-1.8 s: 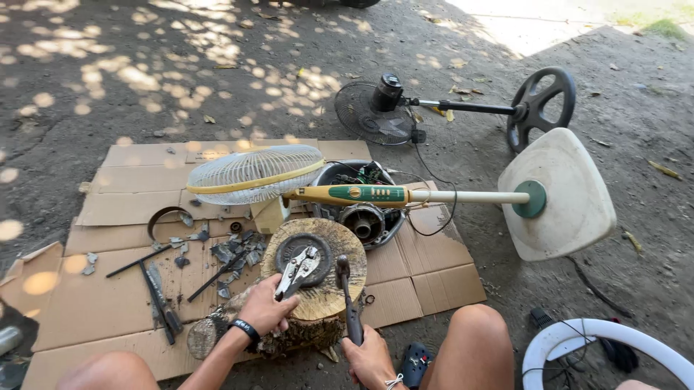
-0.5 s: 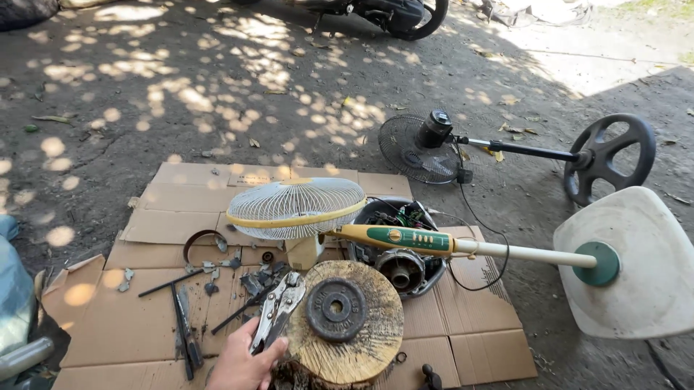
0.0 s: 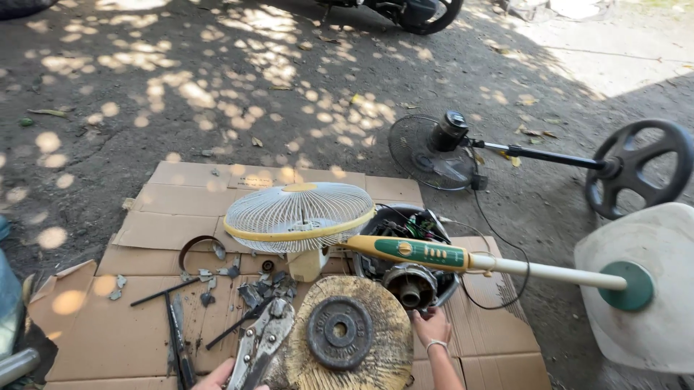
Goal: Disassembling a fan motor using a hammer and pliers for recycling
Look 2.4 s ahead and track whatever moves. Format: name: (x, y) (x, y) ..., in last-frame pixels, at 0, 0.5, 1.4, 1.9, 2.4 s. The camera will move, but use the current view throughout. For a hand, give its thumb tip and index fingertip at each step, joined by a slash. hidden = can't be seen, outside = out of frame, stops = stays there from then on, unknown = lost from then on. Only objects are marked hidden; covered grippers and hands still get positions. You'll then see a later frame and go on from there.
silver locking pliers: (257, 353) (248, 359) (193, 369) (203, 333) (236, 312)
round metal motor housing: (410, 288) (432, 291) (323, 364) (337, 358) (337, 358)
right hand: (416, 312)/(428, 311) (444, 297)/(453, 304) (359, 328)/(365, 352) (383, 389)/outside outside

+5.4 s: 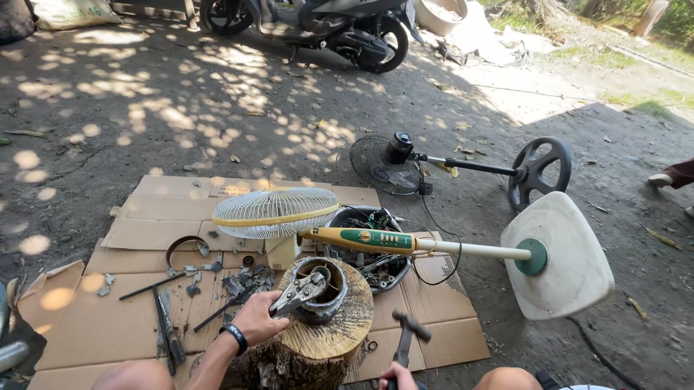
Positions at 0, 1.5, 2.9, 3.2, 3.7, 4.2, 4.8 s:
ball-peen hammer: (403, 349) (373, 321) (372, 323) (372, 324) (365, 326) (356, 322) (351, 323)
left hand: (282, 320)/(285, 316) (262, 273)/(267, 274) (265, 278)/(269, 278) (265, 277)/(270, 278) (268, 284)/(266, 290) (271, 278)/(268, 297) (272, 276)/(266, 294)
right hand: (387, 372)/(390, 370) (371, 360)/(362, 331) (367, 357)/(363, 346) (363, 354)/(361, 349) (353, 359)/(358, 356) (353, 355)/(352, 361) (348, 349)/(348, 363)

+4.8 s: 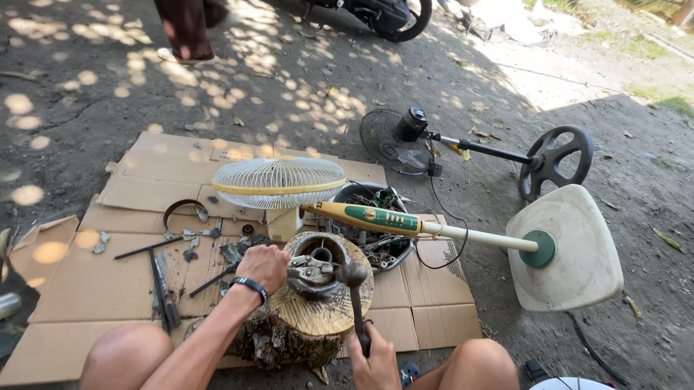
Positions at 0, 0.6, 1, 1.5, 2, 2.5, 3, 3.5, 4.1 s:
ball-peen hammer: (358, 308) (408, 283) (350, 301) (360, 305) (359, 311) (352, 318) (347, 322) (351, 326) (351, 326)
left hand: (280, 254)/(272, 271) (281, 250)/(278, 266) (283, 253)/(275, 267) (281, 252)/(273, 272) (281, 249)/(278, 268) (279, 252)/(281, 262) (280, 251)/(278, 268) (280, 250)/(283, 260) (278, 253)/(283, 260)
right hand: (353, 333)/(351, 345) (394, 328)/(387, 326) (347, 328)/(345, 337) (355, 332)/(359, 326) (352, 331)/(362, 329) (343, 335)/(362, 324) (334, 304)/(354, 300) (323, 284)/(332, 289) (341, 275)/(341, 284)

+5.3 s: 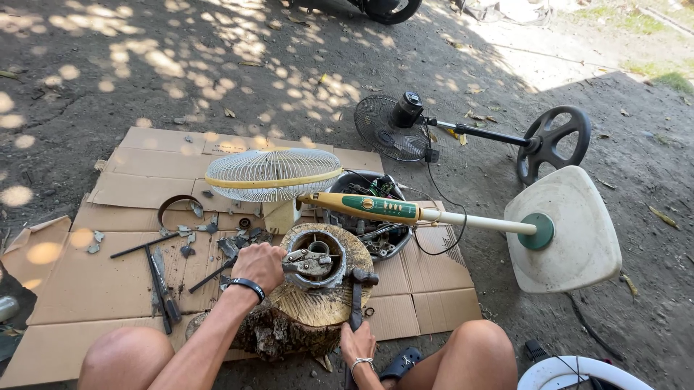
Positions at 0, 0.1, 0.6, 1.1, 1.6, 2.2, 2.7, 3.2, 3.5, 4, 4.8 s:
silver locking pliers: (303, 263) (303, 264) (309, 265) (310, 262) (300, 260) (299, 238) (298, 239) (295, 240) (292, 242) (293, 250) (298, 245)
ball-peen hammer: (356, 312) (359, 307) (390, 282) (383, 302) (365, 314) (359, 313) (357, 316) (355, 307) (352, 306) (353, 320) (353, 320)
round metal motor housing: (316, 259) (316, 258) (318, 260) (315, 258) (318, 251) (324, 231) (329, 207) (329, 207) (329, 207) (336, 213) (340, 232)
left hand: (272, 253)/(277, 261) (274, 250)/(278, 260) (280, 250)/(280, 267) (280, 249)/(278, 270) (272, 248)/(269, 270) (272, 237)/(275, 248) (271, 246)/(274, 253) (284, 245)/(270, 257) (268, 256)/(266, 257) (262, 266)/(268, 258) (274, 262)/(273, 260)
right hand: (350, 327)/(350, 332) (351, 322)/(353, 333) (371, 302)/(372, 304) (355, 336)/(357, 319) (357, 343)/(356, 352) (349, 345)/(353, 355) (347, 342)/(349, 353) (347, 328)/(352, 331) (339, 325)/(355, 328) (337, 241)/(357, 212) (343, 261)/(341, 249)

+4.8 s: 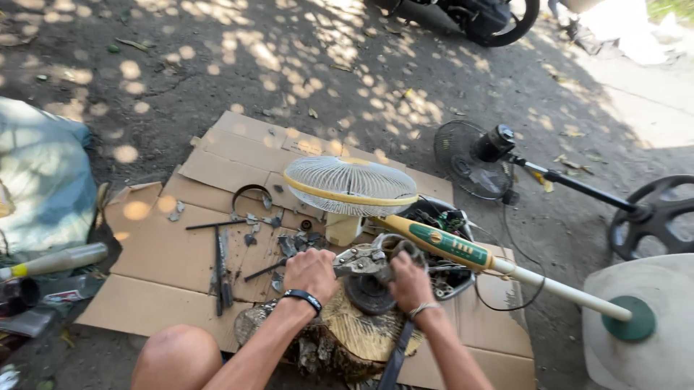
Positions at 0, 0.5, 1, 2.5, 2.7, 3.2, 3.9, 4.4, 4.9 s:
ball-peen hammer: (401, 344) (401, 344) (398, 356) (416, 317) (396, 311) (455, 296) (415, 318) (397, 301) (409, 320)
round metal motor housing: (397, 256) (381, 288) (378, 280) (375, 283) (375, 283) (378, 282) (377, 278) (379, 279) (375, 272)
left hand: (330, 272)/(328, 269) (317, 278)/(322, 273) (339, 279)/(331, 275) (327, 272)/(326, 274) stops
right hand: (393, 285)/(393, 272) (376, 327)/(375, 300) (395, 356)/(402, 338) (399, 348)/(394, 342) (382, 336)/(382, 347) (417, 321)/(413, 325) (400, 344)/(395, 351) (382, 321)/(386, 338) (395, 345)/(399, 365)

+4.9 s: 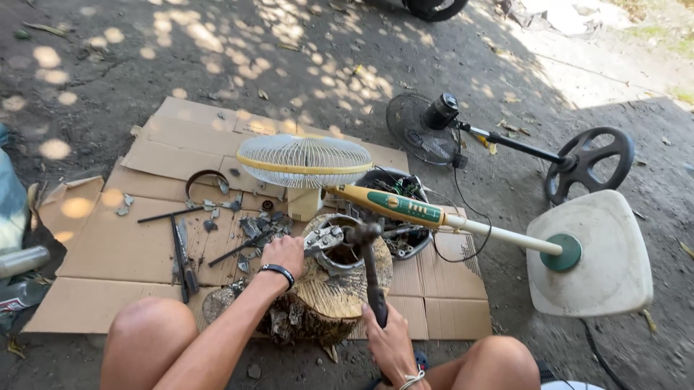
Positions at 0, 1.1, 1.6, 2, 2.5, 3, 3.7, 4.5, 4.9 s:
ball-peen hammer: (372, 280) (366, 285) (399, 256) (447, 236) (374, 283) (411, 257) (374, 290) (423, 232) (361, 283)
right hand: (363, 306)/(368, 324) (358, 310)/(364, 326) (376, 303)/(385, 307) (399, 271)/(404, 279) (366, 322)/(369, 328) (387, 297)/(389, 305) (372, 334)/(374, 336) (385, 262)/(387, 276) (361, 328)/(362, 330)

